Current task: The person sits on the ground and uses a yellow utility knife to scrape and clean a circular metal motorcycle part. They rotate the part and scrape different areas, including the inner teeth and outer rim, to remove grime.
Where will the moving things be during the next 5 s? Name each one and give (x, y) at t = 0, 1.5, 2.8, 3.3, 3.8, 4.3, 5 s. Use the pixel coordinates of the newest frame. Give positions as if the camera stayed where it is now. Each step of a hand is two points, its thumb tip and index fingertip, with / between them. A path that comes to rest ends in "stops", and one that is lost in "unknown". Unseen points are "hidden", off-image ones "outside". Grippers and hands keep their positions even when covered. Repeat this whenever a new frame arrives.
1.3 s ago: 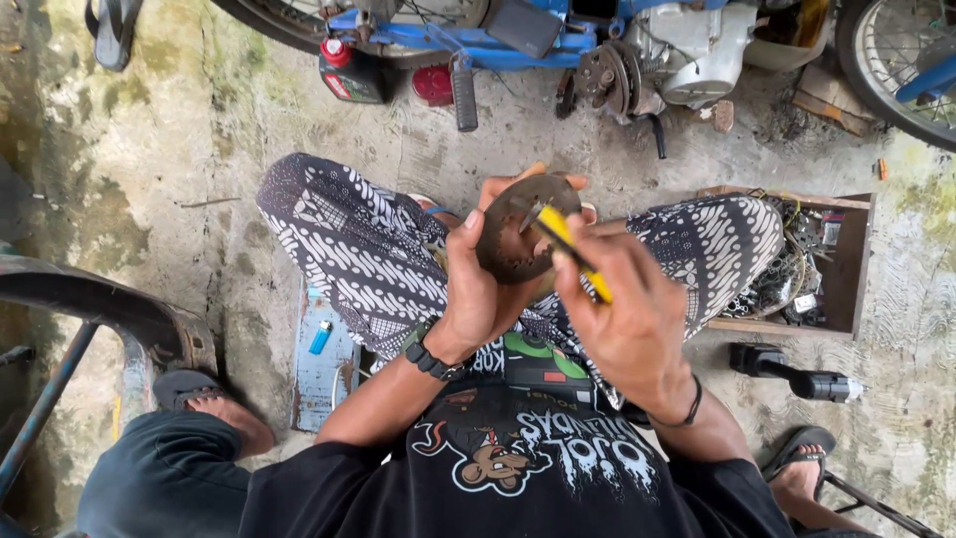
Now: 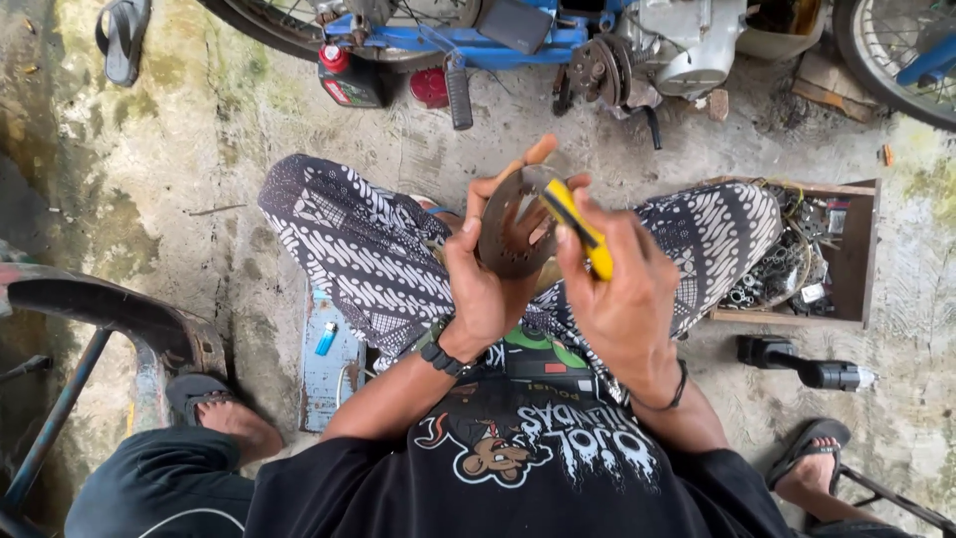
round toothed metal clutch plate: (520, 223) (597, 241) (607, 231) (553, 281) (543, 328) (549, 374) (554, 393)
yellow utility knife: (575, 224) (610, 269) (634, 248) (572, 294) (565, 342) (572, 359) (573, 384)
left hand: (478, 216)/(521, 183) (541, 228)/(585, 202) (555, 217)/(590, 210) (493, 268)/(545, 249) (473, 321)/(521, 299) (480, 358)/(526, 345) (495, 374)/(535, 370)
right hand: (567, 231)/(577, 212) (601, 280)/(619, 247) (621, 256)/(640, 231) (561, 311)/(574, 278) (553, 349)/(571, 318) (569, 363)/(584, 342) (559, 398)/(575, 367)

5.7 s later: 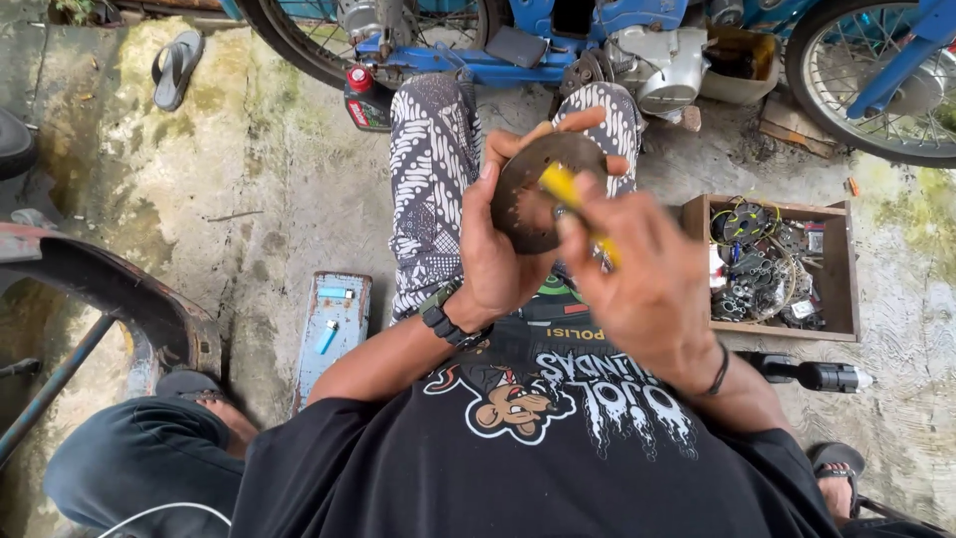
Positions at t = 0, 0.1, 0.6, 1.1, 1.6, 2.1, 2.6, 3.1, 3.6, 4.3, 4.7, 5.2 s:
round toothed metal clutch plate: (548, 191) (544, 196) (542, 197) (541, 194) (534, 193) (532, 193) (532, 194) (529, 193) (536, 193) (526, 190) (538, 177) (588, 162)
yellow utility knife: (577, 209) (571, 212) (590, 201) (589, 203) (588, 198) (584, 196) (581, 200) (572, 197) (652, 196) (692, 232) (609, 206) (668, 165)
left hand: (491, 163)/(528, 181) (489, 168)/(529, 181) (492, 167)/(524, 183) (490, 172)/(521, 180) (484, 175)/(514, 181) (485, 176)/(514, 181) (484, 174)/(513, 182) (478, 171)/(515, 180) (481, 173)/(552, 145) (500, 156)/(518, 132) (505, 141)/(517, 127) (532, 150)/(575, 135)
right hand: (559, 234)/(576, 198) (560, 231)/(575, 194) (578, 213)/(595, 195) (577, 214)/(593, 185) (576, 206)/(593, 176) (574, 202)/(590, 175) (570, 210)/(584, 181) (564, 214)/(581, 182) (631, 198)/(652, 177) (671, 236)/(688, 205) (571, 222)/(592, 185) (637, 159)/(652, 159)

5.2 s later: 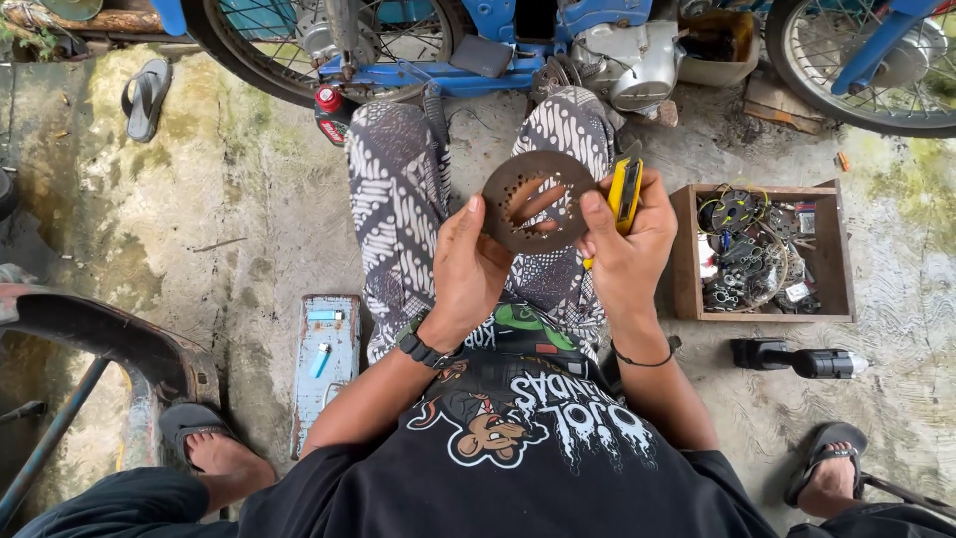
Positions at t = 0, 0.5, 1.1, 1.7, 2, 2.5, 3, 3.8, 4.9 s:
round toothed metal clutch plate: (539, 202) (513, 167) outside outside outside outside outside outside outside
yellow utility knife: (623, 197) (591, 114) outside outside outside outside outside outside outside
left hand: (478, 197)/(521, 178) (445, 155)/(516, 128) outside outside outside outside outside outside outside
right hand: (591, 193)/(608, 190) (552, 117)/(575, 107) outside outside outside outside outside (518, 9)/outside outside

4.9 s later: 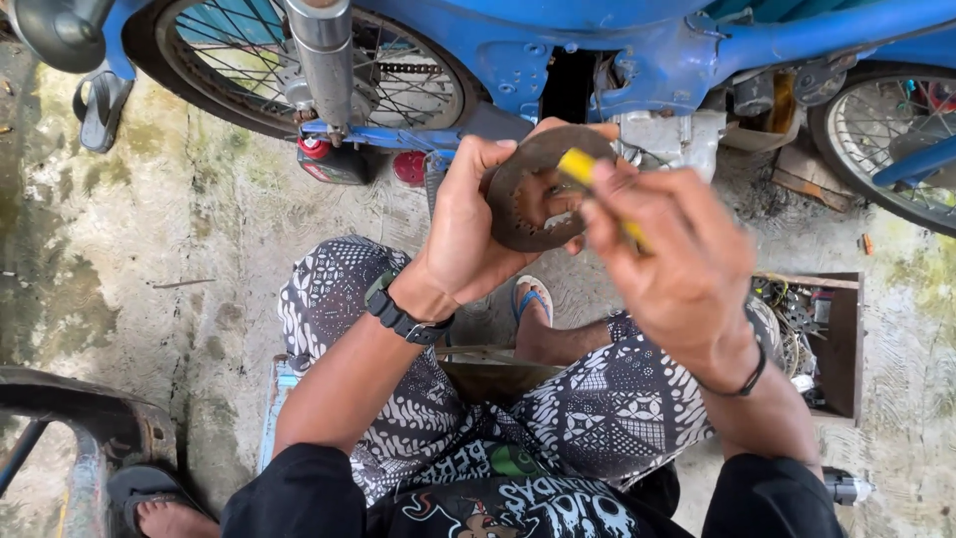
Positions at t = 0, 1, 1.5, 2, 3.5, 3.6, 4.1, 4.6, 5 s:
round toothed metal clutch plate: (550, 187) (550, 185) (541, 169) (540, 162) (545, 168) (546, 169) (544, 171) (547, 173) (551, 175)
yellow utility knife: (600, 191) (573, 217) (624, 186) (567, 200) (556, 227) (568, 212) (553, 226) stops
left hand: (515, 140)/(607, 140) (509, 137)/(607, 140) (495, 123)/(596, 102) (494, 117)/(599, 92) (496, 129)/(600, 106) stops
right hand: (585, 204)/(605, 185) (559, 228)/(574, 207) (616, 193)/(623, 157) (583, 230)/(564, 182) (553, 252)/(548, 222) (564, 234)/(561, 203) (551, 247)/(545, 219) (551, 245)/(553, 218) (552, 251)/(557, 229)

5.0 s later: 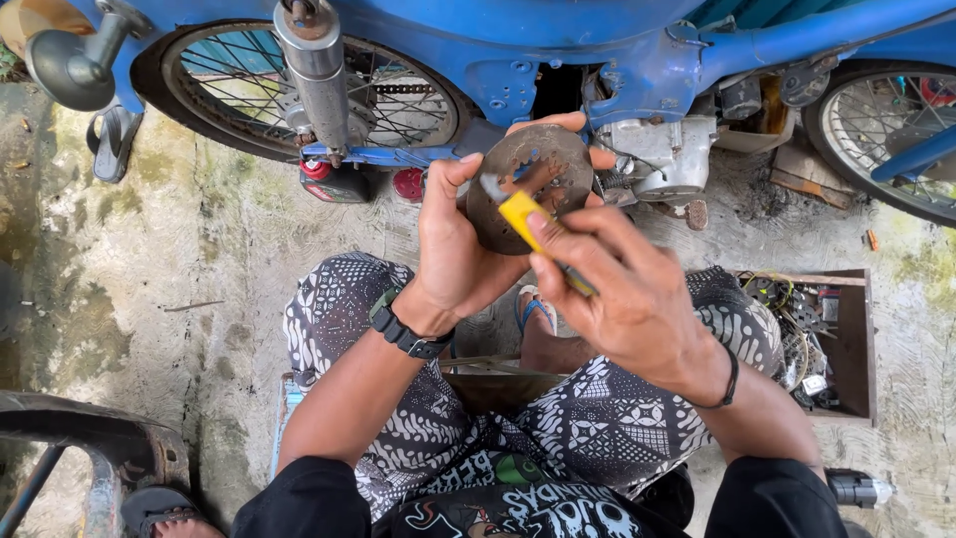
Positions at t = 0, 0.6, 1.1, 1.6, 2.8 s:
round toothed metal clutch plate: (530, 190) (610, 211) (656, 212) (644, 204) (680, 194)
yellow utility knife: (542, 235) (619, 244) (671, 243) (644, 236) (673, 238)
left hand: (479, 155)/(577, 128) (567, 173)/(665, 154) (616, 174)/(716, 156) (596, 171)/(685, 147) (633, 156)/(732, 141)
right hand: (538, 261)/(542, 241) (612, 266)/(613, 231) (662, 261)/(665, 227) (638, 262)/(639, 233) (657, 261)/(676, 224)

